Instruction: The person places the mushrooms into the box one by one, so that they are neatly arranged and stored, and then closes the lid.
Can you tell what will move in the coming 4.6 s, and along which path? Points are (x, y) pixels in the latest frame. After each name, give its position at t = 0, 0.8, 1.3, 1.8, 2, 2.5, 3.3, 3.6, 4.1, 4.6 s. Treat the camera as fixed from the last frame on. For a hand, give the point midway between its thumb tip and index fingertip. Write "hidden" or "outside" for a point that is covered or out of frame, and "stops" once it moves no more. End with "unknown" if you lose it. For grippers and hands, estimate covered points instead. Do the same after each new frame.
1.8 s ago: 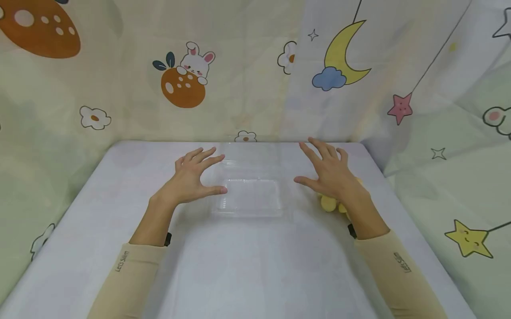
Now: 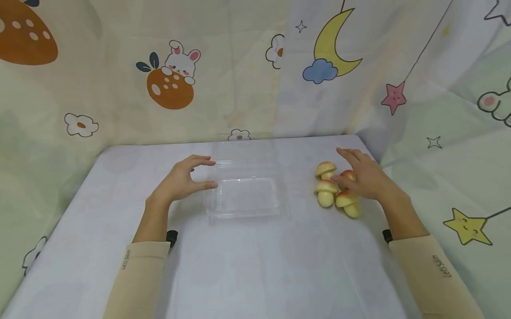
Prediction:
yellow toy mushroom with red-tinted cap: hidden (403, 252) (403, 252) (403, 252) (417, 260) (417, 270) (368, 251) stops
right hand: (339, 164) (348, 166) (355, 170) (366, 167) (374, 170) (380, 174) (376, 182) (370, 179) (362, 174) (355, 172)

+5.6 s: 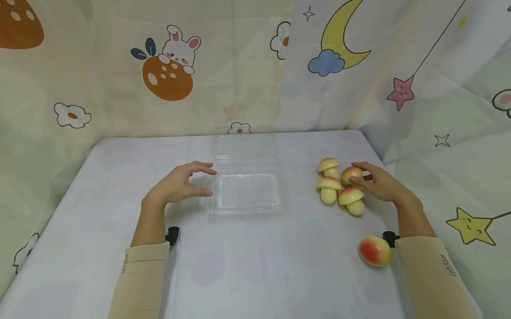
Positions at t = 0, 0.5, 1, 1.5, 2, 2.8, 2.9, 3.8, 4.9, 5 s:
yellow toy mushroom with red-tinted cap: (352, 177) (356, 170) (350, 159) (338, 155) (310, 153) (265, 161) (260, 162) (236, 171) (230, 176) (230, 179)
right hand: (355, 172) (359, 164) (354, 154) (340, 150) (312, 147) (266, 157) (261, 158) (234, 167) (227, 174) (227, 175)

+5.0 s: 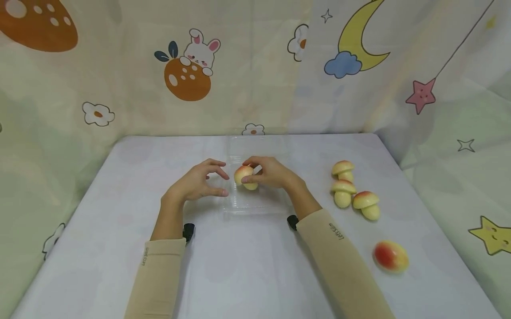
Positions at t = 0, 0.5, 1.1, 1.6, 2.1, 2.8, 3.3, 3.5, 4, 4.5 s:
right hand: (243, 174) (240, 176) (239, 174) (250, 172) (263, 173) (280, 179) (292, 184) (301, 185) (325, 193) (332, 191)

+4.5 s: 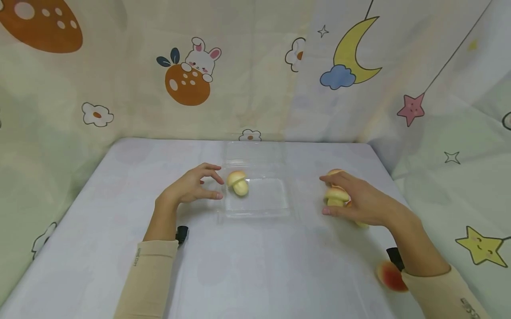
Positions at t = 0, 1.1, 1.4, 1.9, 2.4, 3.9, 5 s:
yellow toy mushroom with red-tinted cap: (392, 276) (392, 276) (392, 276) (392, 276) (392, 276) (399, 275) (382, 255)
right hand: (325, 196) (328, 190) (338, 199) (358, 223) (376, 241) (380, 257) (370, 246)

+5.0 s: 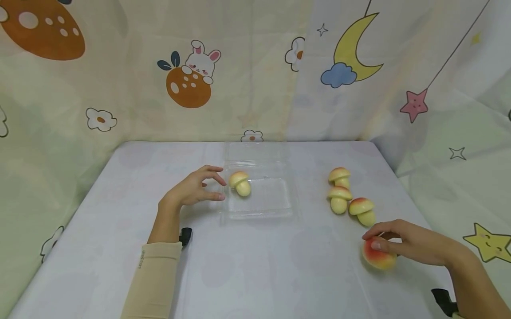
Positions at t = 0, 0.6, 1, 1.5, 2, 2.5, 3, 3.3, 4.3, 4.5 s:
yellow toy mushroom with red-tinted cap: (378, 253) (367, 223) (354, 207) (335, 190) (320, 180) (296, 171) (273, 169) (268, 170) (258, 180) (257, 181)
right hand: (374, 245) (367, 217) (356, 202) (337, 185) (321, 172) (296, 163) (271, 159) (265, 161) (258, 170) (258, 169)

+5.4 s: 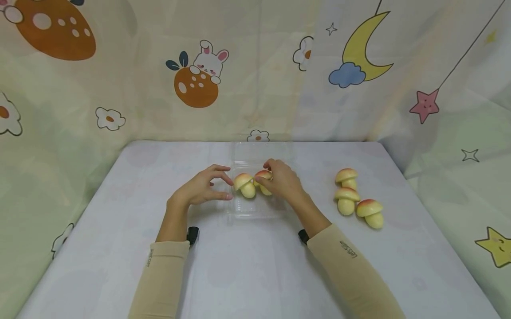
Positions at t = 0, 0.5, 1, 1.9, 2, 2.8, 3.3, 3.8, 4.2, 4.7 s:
right hand: (262, 174) (261, 174) (262, 177) (282, 178) (285, 178) (306, 185) (319, 190) (336, 195) (346, 198) (358, 201)

